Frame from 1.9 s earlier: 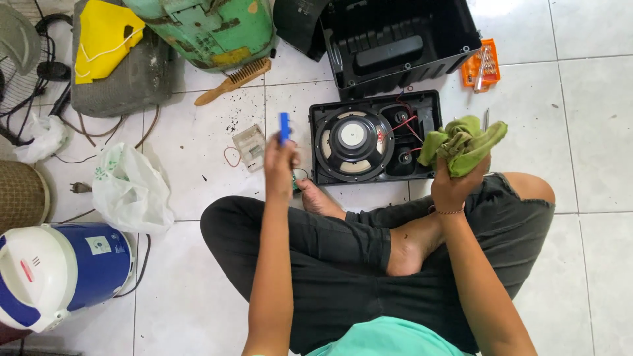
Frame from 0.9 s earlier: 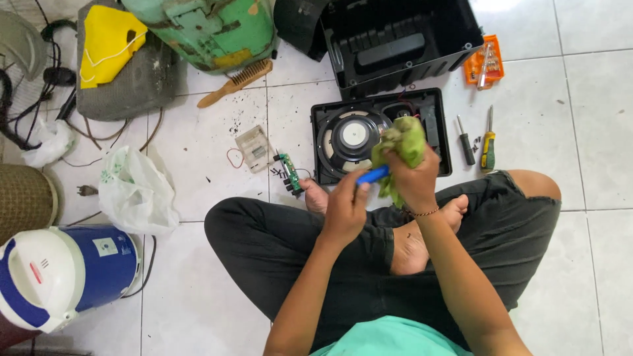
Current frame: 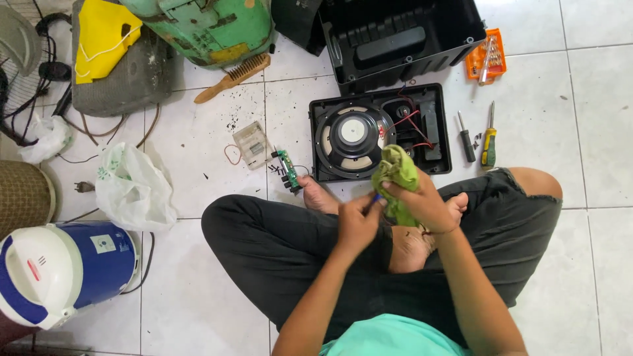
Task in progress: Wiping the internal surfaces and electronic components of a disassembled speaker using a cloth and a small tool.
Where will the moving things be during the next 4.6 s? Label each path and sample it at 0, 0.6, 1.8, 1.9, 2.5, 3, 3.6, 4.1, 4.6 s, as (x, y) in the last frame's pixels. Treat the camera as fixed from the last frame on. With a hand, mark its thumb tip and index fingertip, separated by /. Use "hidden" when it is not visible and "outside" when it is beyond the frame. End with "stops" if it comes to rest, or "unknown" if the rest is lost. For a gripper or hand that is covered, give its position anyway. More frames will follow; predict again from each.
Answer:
green cloth: (396, 178) (388, 171) (389, 167) (389, 168) (379, 170) (382, 175) (387, 173) (380, 175) (372, 182)
blue battery with wires: (377, 197) (376, 173) (375, 188) (376, 189) (340, 168) (356, 174) stops
left hand: (383, 202)/(384, 206) (372, 184)/(373, 180) (381, 193)/(368, 191) (381, 192)/(369, 192) (333, 166)/(347, 162) (357, 174)/(359, 171) (356, 175)/(357, 168) (368, 180)/(361, 169) (362, 178)/(364, 173)
right hand: (380, 186)/(383, 172) (372, 189)/(382, 175) (376, 178)/(386, 168) (377, 178)/(385, 168) (380, 182)/(385, 153) (371, 187)/(378, 159) (378, 181)/(386, 165) (368, 187)/(375, 175) (365, 193)/(370, 173)

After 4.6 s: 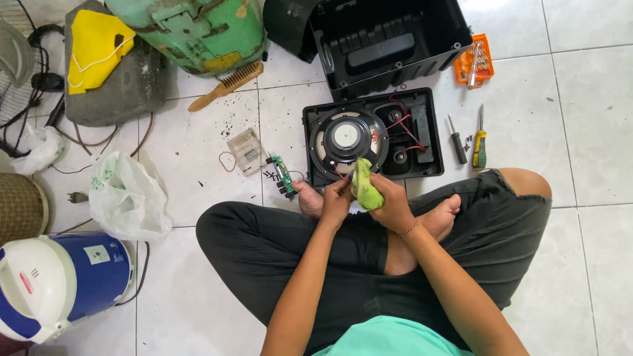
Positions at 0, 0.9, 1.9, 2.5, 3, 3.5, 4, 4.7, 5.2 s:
green cloth: (366, 186) (373, 181) (381, 179) (383, 173) (381, 162) (380, 164) (376, 167) (371, 170) (360, 161)
blue battery with wires: (350, 176) (351, 175) (366, 198) (358, 180) (359, 170) (356, 169) (354, 163) (355, 174) (349, 170)
left hand: (357, 182)/(358, 177) (357, 181)/(351, 171) (370, 186)/(369, 197) (363, 180)/(361, 179) (368, 172)/(367, 166) (364, 170)/(365, 163) (358, 164)/(359, 156) (361, 173)/(358, 167) (356, 169)/(356, 163)
right hand: (360, 197)/(364, 177) (360, 192)/(369, 185) (372, 187)/(376, 174) (374, 185)/(378, 178) (371, 161)/(376, 161) (368, 165)/(374, 156) (390, 153)/(375, 161) (362, 172)/(367, 159) (357, 169)/(359, 161)

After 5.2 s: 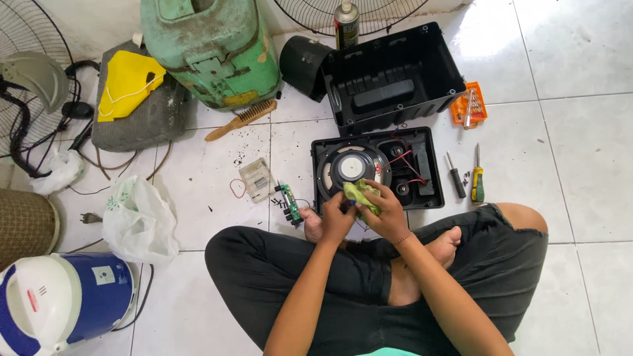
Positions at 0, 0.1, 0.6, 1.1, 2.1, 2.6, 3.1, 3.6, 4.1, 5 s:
green cloth: (360, 195) (367, 195) (360, 194) (363, 193) (365, 196) (358, 202) (374, 185) (369, 190) (380, 199) (363, 196)
blue battery with wires: (350, 203) (353, 199) (354, 201) (355, 202) (356, 198) (348, 203) (353, 192) (356, 195) (346, 186) (343, 190)
left hand: (356, 202)/(356, 196) (359, 202)/(357, 195) (357, 200)/(355, 194) (361, 204)/(358, 199) (359, 202)/(354, 195) (352, 204)/(350, 201) (354, 199)/(347, 194) (351, 194)/(348, 197) (342, 193)/(339, 187) (334, 188)/(347, 190)
right hand: (357, 202)/(359, 194) (364, 197)/(365, 190) (358, 203)/(356, 193) (365, 199)/(366, 195) (372, 195)/(369, 187) (358, 204)/(356, 196) (378, 190)/(375, 184) (371, 195)/(368, 189) (387, 185)/(388, 178) (365, 200)/(365, 194)

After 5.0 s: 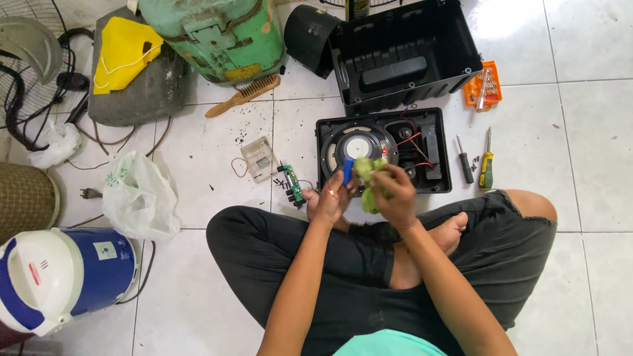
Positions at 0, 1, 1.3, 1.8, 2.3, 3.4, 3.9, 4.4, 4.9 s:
green cloth: (369, 178) (373, 180) (376, 178) (367, 186) (361, 200) (359, 196) stops
blue battery with wires: (348, 171) (362, 176) (349, 172) (350, 171) (355, 177) (349, 172) stops
left hand: (340, 169)/(353, 171) (355, 174)/(365, 174) (346, 168)/(356, 170) (349, 173)/(350, 171) (360, 177)/(357, 175) (352, 175)/(358, 169) (352, 175)/(359, 173) stops
right hand: (371, 182)/(371, 176) (380, 176)/(375, 167) (379, 173)/(382, 159) (373, 182)/(370, 170) (361, 190)/(365, 171) (360, 191)/(357, 178) (364, 189)/(361, 177) stops

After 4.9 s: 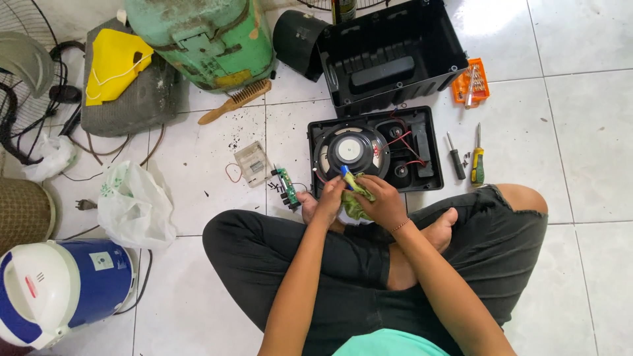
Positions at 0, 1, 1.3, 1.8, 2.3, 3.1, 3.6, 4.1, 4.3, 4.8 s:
green cloth: (355, 197) (373, 193) (371, 198) (370, 198) (370, 199) (367, 200) (368, 199) (369, 200) (370, 202) (374, 195)
blue battery with wires: (345, 173) (351, 177) (359, 197) (361, 189) (362, 181) (366, 169) (364, 167) (362, 171) (365, 173) (366, 189)
left hand: (347, 178)/(353, 179) (350, 175)/(357, 177) (361, 192)/(365, 187) (364, 190)/(362, 194) (360, 186)/(360, 179) (359, 189)/(358, 186) (355, 186)/(360, 185) (363, 188)/(363, 195) (359, 191)/(362, 197) (370, 194)/(365, 196)
right hand: (353, 192)/(357, 181) (374, 177)/(381, 167) (360, 183)/(369, 173) (363, 178)/(364, 175) (362, 182)/(363, 176) (361, 181)/(363, 172) (363, 182)/(364, 183) (368, 176)/(367, 183) (364, 180)/(366, 188) (374, 173)/(374, 183)

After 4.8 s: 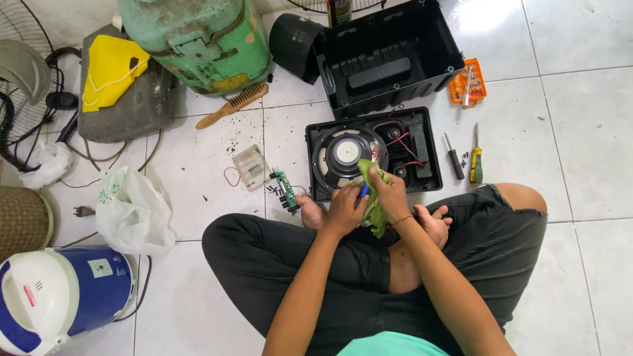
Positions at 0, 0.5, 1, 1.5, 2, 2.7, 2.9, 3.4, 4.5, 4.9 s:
green cloth: (373, 196) (368, 199) (366, 200) (381, 177) (367, 181) (386, 188) (387, 193) (384, 197) (381, 191) (383, 196)
blue battery with wires: (364, 190) (353, 195) (347, 180) (357, 179) (351, 184) (322, 165) (290, 147) (289, 163) (290, 169) hidden
green circuit board: (285, 191) (285, 191) (285, 191) (285, 191) (285, 191) (285, 191) (285, 191) hidden (278, 190) (279, 177)
left hand: (369, 194)/(364, 197) (362, 193)/(362, 187) (352, 192)/(348, 180) (355, 184)/(355, 174) (357, 187)/(352, 175) (325, 165)/(321, 162) (294, 147)/(284, 141) (294, 169)/(282, 158) (274, 184)/(270, 188) (285, 168)/(288, 161)
right hand: (372, 174)/(373, 184) (362, 181)/(363, 184) (361, 184)/(363, 179) (377, 169)/(379, 169) (363, 179)/(365, 175) (416, 164)/(406, 162) (411, 170)/(402, 166) (400, 177)/(394, 169) (389, 183)/(385, 166) (394, 176)/(382, 176)

